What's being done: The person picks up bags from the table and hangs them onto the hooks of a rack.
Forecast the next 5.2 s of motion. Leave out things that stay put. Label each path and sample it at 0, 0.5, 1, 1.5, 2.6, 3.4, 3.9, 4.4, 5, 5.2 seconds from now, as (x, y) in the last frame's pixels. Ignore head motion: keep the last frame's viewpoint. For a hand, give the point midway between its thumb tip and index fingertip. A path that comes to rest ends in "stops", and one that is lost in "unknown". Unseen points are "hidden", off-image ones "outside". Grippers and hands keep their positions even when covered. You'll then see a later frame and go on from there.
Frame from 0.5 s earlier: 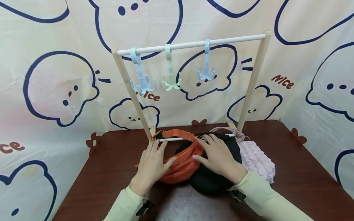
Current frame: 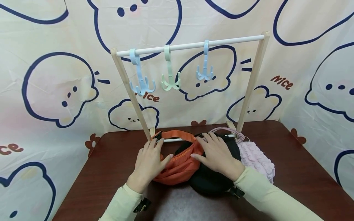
left hand: (164, 147) (161, 145) (159, 142) (158, 140) (157, 139) (156, 137) stops
right hand: (190, 146) (191, 143) (192, 143) (190, 141) (188, 140) stops

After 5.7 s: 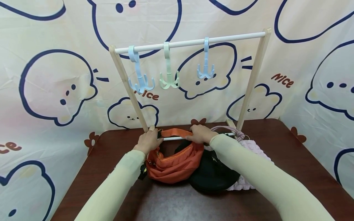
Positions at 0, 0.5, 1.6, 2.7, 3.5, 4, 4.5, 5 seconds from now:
orange waist bag: (175, 163) (175, 163) (175, 163) (176, 163) (176, 166) (175, 168) (175, 170) (175, 172)
left hand: (157, 136) (156, 136) (154, 137) (154, 137) (151, 138) (149, 142) (148, 143) (147, 145)
right hand: (184, 134) (184, 134) (185, 133) (186, 134) (188, 136) (189, 138) (190, 139) (190, 141)

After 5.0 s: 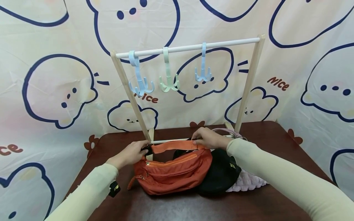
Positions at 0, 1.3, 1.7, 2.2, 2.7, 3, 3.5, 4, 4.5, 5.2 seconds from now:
orange waist bag: (174, 173) (173, 175) (173, 174) (173, 174) (172, 173) (172, 172) (172, 171) (171, 171) (170, 168) (170, 165)
left hand: (146, 147) (146, 150) (146, 148) (145, 146) (144, 144) (144, 143) (145, 142) (145, 142) (144, 139) (144, 137)
right hand: (188, 142) (189, 145) (189, 145) (189, 144) (189, 143) (188, 143) (188, 142) (188, 141) (188, 139) (188, 135)

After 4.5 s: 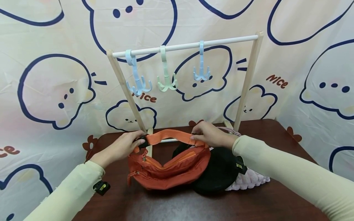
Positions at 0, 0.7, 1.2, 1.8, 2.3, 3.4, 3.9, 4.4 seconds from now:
orange waist bag: (169, 168) (169, 165) (169, 161) (168, 159) (166, 157) (164, 155) (163, 154) (160, 153)
left hand: (142, 139) (142, 137) (143, 134) (141, 129) (138, 124) (135, 120) (133, 119) (129, 115)
right hand: (187, 139) (187, 135) (187, 132) (185, 126) (183, 123) (179, 120) (177, 117) (174, 115)

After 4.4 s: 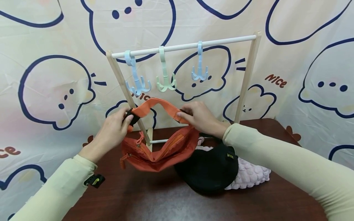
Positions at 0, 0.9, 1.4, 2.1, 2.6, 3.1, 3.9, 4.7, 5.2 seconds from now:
orange waist bag: (159, 152) (155, 151) (152, 149) (147, 146) (144, 145) (141, 143) stops
left hand: (129, 115) (123, 109) (121, 106) (114, 100) (110, 96) (106, 92) stops
right hand: (174, 115) (169, 112) (168, 109) (163, 104) (159, 102) (156, 100) (154, 98) (153, 100) (153, 101)

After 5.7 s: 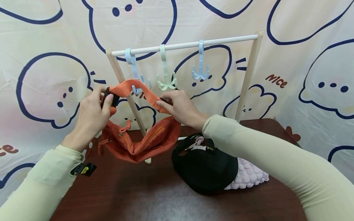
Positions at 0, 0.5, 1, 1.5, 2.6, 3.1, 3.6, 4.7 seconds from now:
orange waist bag: (140, 142) (141, 143) (142, 144) (145, 146) (146, 147) (147, 147) (148, 146) (151, 144)
left hand: (107, 93) (109, 96) (112, 97) (116, 102) (121, 107) (124, 107) (127, 107) (132, 109)
right hand: (153, 103) (155, 105) (155, 107) (157, 111) (154, 114) stops

